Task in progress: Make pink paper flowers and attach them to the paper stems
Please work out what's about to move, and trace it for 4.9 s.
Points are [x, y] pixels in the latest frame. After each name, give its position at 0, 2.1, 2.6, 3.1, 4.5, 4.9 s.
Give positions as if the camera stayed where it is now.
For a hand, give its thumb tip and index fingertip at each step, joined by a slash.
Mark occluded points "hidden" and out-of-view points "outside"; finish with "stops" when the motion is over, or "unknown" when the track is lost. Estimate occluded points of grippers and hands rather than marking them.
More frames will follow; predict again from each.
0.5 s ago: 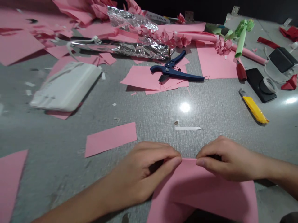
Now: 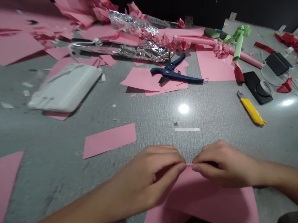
large angular pink paper sheet: [200, 196] hidden hidden [191, 210] [192, 176] [191, 175]
right hand: [192, 166]/[196, 177] [257, 216]/[217, 199] unknown

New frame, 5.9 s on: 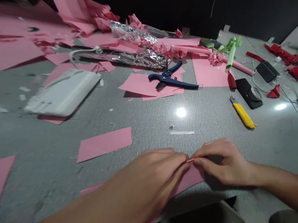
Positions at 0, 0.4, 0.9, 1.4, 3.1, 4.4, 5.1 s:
large angular pink paper sheet: [186, 180] [184, 179] [182, 184] [183, 182] [177, 186] [182, 186] [167, 197]
left hand: [183, 169]/[185, 179] [181, 165]/[185, 176] [185, 163]/[183, 173] [182, 165]/[180, 179] unknown
right hand: [193, 163]/[186, 170] [194, 162]/[189, 168] [193, 159]/[190, 168] [190, 162]/[187, 167] [194, 164]/[190, 174] [187, 166]/[187, 175] [198, 172]/[189, 181]

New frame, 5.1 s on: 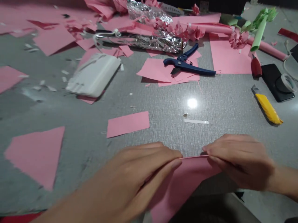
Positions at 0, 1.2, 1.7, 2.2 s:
large angular pink paper sheet: [183, 181] [193, 175] [200, 130] [194, 126]
left hand: [175, 160]/[183, 171] [188, 153]/[187, 165] [173, 114]/[173, 99] [179, 192]/[182, 164]
right hand: [213, 162]/[204, 169] [213, 155]/[217, 163] [224, 117]/[223, 125] [219, 123]/[211, 115]

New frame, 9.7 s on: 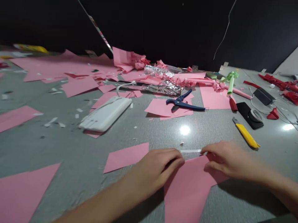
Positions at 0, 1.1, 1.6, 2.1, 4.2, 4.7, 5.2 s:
large angular pink paper sheet: [191, 183] [198, 212] [200, 215] [202, 221] [171, 125] [181, 141] [189, 154]
left hand: [183, 158]/[182, 168] [174, 186]/[186, 182] [181, 180]/[184, 189] [182, 179]/[185, 190] [160, 120]/[156, 132] unknown
right hand: [205, 164]/[203, 160] [209, 178]/[200, 185] [199, 173]/[197, 181] [200, 175]/[201, 185] [204, 122]/[202, 127] unknown

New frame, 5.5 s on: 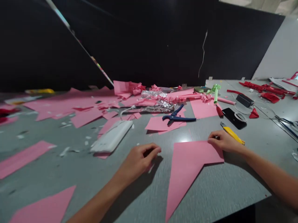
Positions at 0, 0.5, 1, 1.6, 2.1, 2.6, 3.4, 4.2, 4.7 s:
large angular pink paper sheet: [191, 162] [190, 168] [185, 164] [183, 163] [188, 155] [189, 163] [173, 174] [174, 169] [174, 169]
yellow utility knife: [232, 133] [232, 133] [232, 133] [232, 133] [232, 133] [228, 131] [207, 146] stops
left hand: [164, 149]/[161, 157] [183, 175]/[189, 161] [184, 177]/[188, 159] [182, 202]/[183, 198] [186, 165]/[187, 148] [184, 168]/[186, 155] [187, 167]/[190, 147] [186, 161]/[188, 142] [186, 161]/[188, 142]
right hand: [209, 142]/[208, 146] [203, 142]/[202, 144] [195, 171]/[185, 155] [201, 141]/[197, 139] [199, 129]/[197, 123] [223, 133]/[223, 129] [207, 146]/[204, 147] stops

